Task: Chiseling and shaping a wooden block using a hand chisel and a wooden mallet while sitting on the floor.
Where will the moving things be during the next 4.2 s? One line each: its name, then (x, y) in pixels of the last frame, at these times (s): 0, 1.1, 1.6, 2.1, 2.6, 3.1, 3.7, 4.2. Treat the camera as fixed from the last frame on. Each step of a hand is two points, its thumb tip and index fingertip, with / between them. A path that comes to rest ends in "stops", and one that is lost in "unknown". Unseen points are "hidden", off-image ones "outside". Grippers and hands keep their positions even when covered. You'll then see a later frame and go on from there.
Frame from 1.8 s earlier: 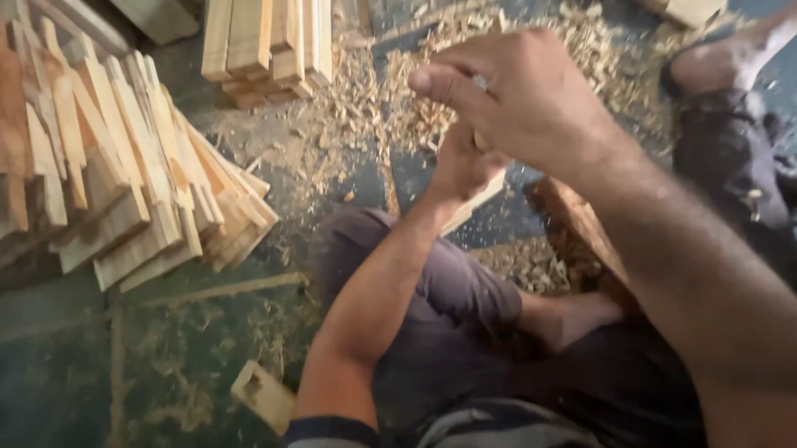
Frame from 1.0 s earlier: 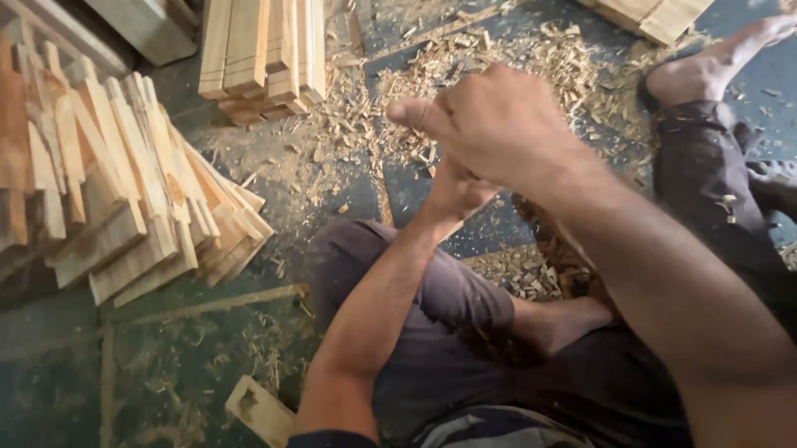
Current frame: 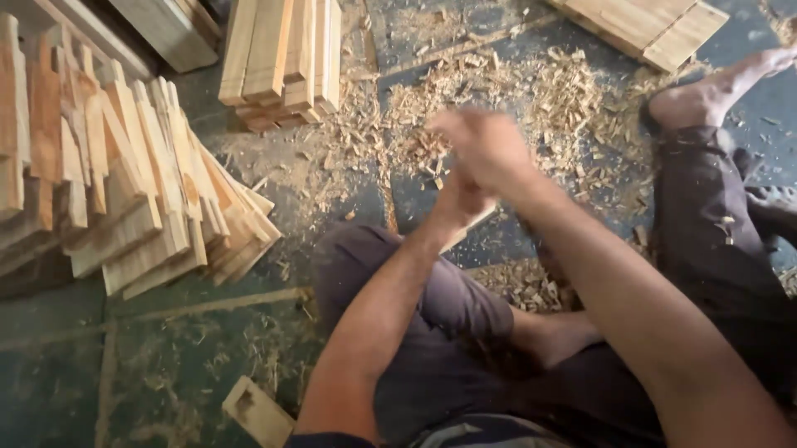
wooden-handled chisel: hidden (549, 203) (510, 170) (503, 179) (566, 210) (505, 281) (513, 277) (508, 270)
flat wooden block with orange stripe: (463, 228) (463, 228) (459, 244) (436, 229) (427, 241) (414, 238) (419, 225) (419, 225)
left hand: (508, 174)/(499, 157) (349, 185)/(340, 181) (309, 276)/(306, 273) (318, 264)/(316, 256) (456, 274)/(436, 228) (452, 251)/(412, 203) (453, 250)/(408, 205) (451, 251)/(408, 209)
right hand: (441, 137)/(450, 127) (540, 247)/(536, 239) (504, 198)/(511, 205) (503, 220)/(504, 213) (558, 231)/(557, 219) (505, 287)/(508, 268) (531, 297)/(524, 276) (520, 291)/(516, 271)

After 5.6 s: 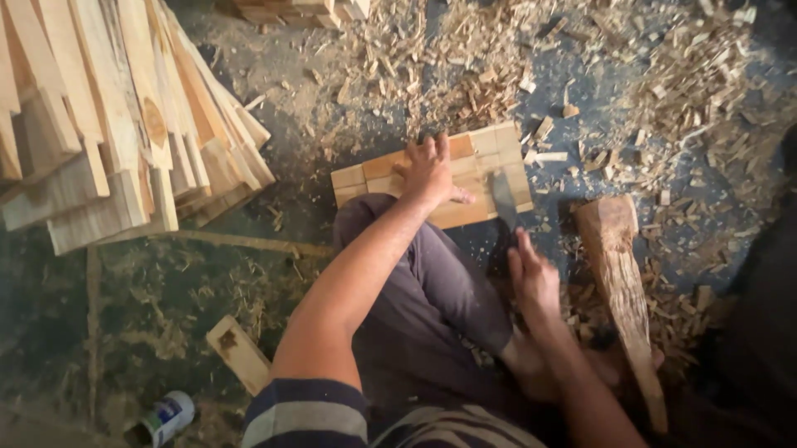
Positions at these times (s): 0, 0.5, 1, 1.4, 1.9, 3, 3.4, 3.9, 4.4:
wooden-handled chisel: (513, 227) (519, 259) (522, 264) (507, 212) (520, 245) (499, 201) (502, 179) (548, 239) (538, 186)
flat wooden block with orange stripe: (432, 179) (432, 179) (432, 179) (432, 179) (432, 179) (432, 179) (432, 179) (436, 184) (421, 246)
left hand: (473, 208)/(443, 134) (475, 204)/(442, 130) (475, 205)/(441, 133) (473, 195)/(434, 127) (473, 190)/(428, 124) (473, 190)/(428, 122) (474, 193)/(437, 122) (476, 203)/(445, 136) (558, 216)/(554, 191)
right hand: (515, 257)/(522, 234) (521, 282)/(527, 258) (529, 294)/(536, 268) (513, 245)/(521, 222) (528, 279)/(535, 255) (509, 242)/(515, 215) (505, 216)/(510, 192) (544, 272)/(543, 248) (566, 241)/(553, 224)

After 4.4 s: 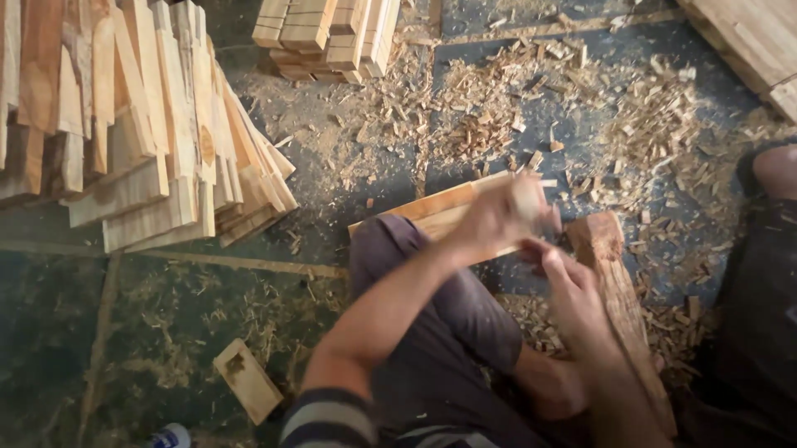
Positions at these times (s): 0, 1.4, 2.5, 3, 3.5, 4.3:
wooden-handled chisel: (529, 209) (511, 152) (505, 147) (503, 149) (499, 150) (505, 165)
club-shaped wooden mallet: (620, 302) (625, 293) (662, 171) (714, 211) (721, 195) (619, 315)
left hand: (549, 228)/(544, 208) (538, 155)/(524, 157) (534, 152)/(520, 150) (529, 153)/(515, 155) (527, 154)/(514, 158) (535, 170)/(518, 174)
right hand: (557, 257)/(545, 246) (614, 347)/(656, 349) (609, 215)/(653, 159) (585, 219)/(607, 159) (594, 214)/(612, 164) (601, 369)/(605, 361)

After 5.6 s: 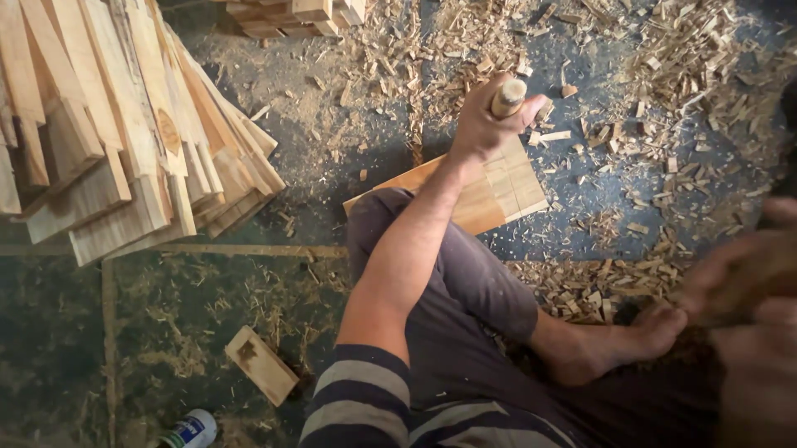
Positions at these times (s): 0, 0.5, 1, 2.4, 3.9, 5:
wooden-handled chisel: (507, 102) (497, 103) (499, 102) (486, 101) (500, 110) (496, 102)
club-shaped wooden mallet: (753, 268) (565, 116) (611, 94) (598, 176) (751, 168) (661, 163)
left hand: (540, 107)/(522, 110) (534, 108)/(521, 100) (528, 106)/(515, 103) (522, 86)/(506, 99) (529, 114)/(514, 117) (531, 91)/(515, 101)
right hand: (763, 271)/(745, 255) (596, 229)/(637, 220) (611, 208)/(630, 204) (615, 288)/(627, 275) (580, 220)/(620, 212) (649, 280)/(649, 280)

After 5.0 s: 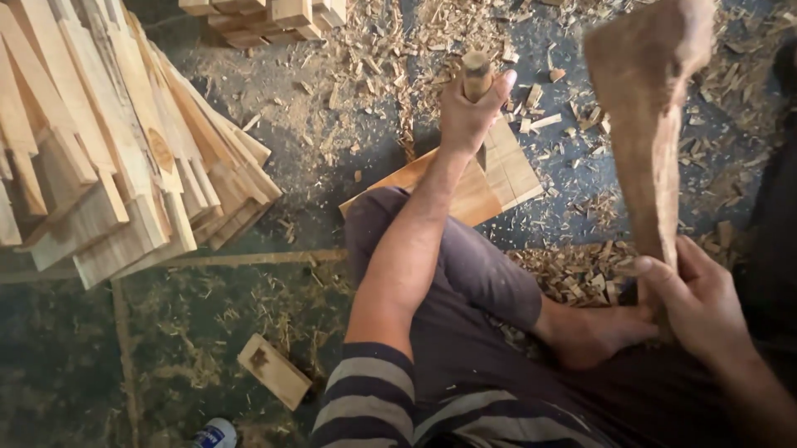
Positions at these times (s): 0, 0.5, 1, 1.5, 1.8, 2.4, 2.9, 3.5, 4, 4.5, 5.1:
wooden-handled chisel: (477, 93) (475, 96) (485, 106) (482, 112) (488, 108) (479, 113) (470, 118) (480, 117) (492, 117) (488, 116) (486, 122)
club-shaped wooden mallet: (648, 143) (649, 145) (686, 124) (738, 94) (588, 102) (531, 132) (606, 233) (606, 236) (758, 289) (599, 98) (617, 106)
left hand: (511, 79)/(496, 91) (509, 82)/(494, 97) (517, 102)/(504, 108) (513, 107)/(501, 110) (513, 108)/(503, 109) (505, 123)/(497, 95) (500, 102)/(488, 112) (515, 111)/(499, 119) (524, 119)/(509, 122) stops
right hand: (643, 262)/(644, 262) (646, 262)/(646, 266) (709, 219)/(710, 210) (626, 214)/(647, 201) (596, 213)/(606, 202) (572, 229)/(606, 221) (606, 303)/(602, 321) (604, 299)/(599, 316) (732, 246)/(724, 253) (621, 229)/(628, 227) (630, 234)/(634, 228)

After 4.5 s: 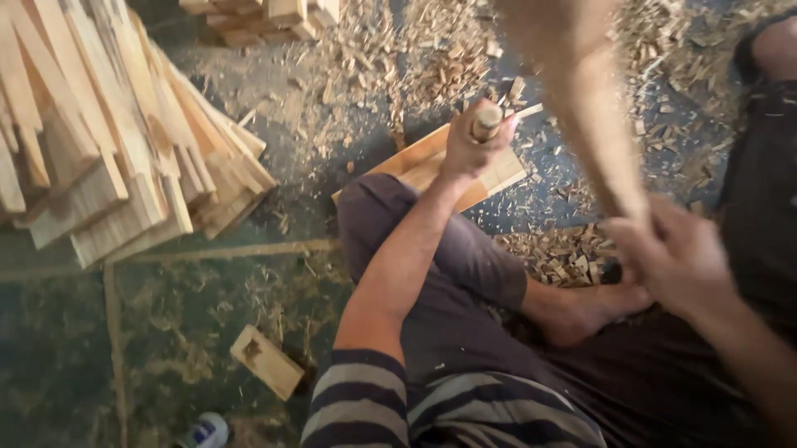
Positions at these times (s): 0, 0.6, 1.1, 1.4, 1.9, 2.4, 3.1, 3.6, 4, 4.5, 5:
wooden-handled chisel: (484, 124) (482, 130) (484, 126) (496, 114) (497, 114) (499, 123) (485, 125) (481, 142) (478, 117) (494, 129) (484, 140)
club-shaped wooden mallet: (592, 106) (609, 113) (569, 150) (644, 142) (652, 145) (567, 130) (551, 119) (540, 138) (620, 136) (655, 122) (699, 127)
left hand: (515, 126)/(503, 127) (515, 129)/(502, 127) (516, 129)/(503, 124) (532, 108)/(514, 116) (532, 115)/(519, 113) (528, 117)/(515, 120) (510, 127)/(503, 127) (509, 140)/(499, 140) (510, 105)/(498, 118) (523, 134)/(505, 140) (512, 139)/(499, 137)
right hand: (616, 232)/(624, 230) (625, 235)/(629, 230) (598, 267)/(609, 261) (645, 282)/(638, 287) (652, 276)/(647, 283) (609, 243)/(633, 237) (594, 235)/(628, 228) (587, 246)/(632, 240) (635, 267)/(642, 265) (637, 253)/(649, 237) (643, 242)/(645, 210)

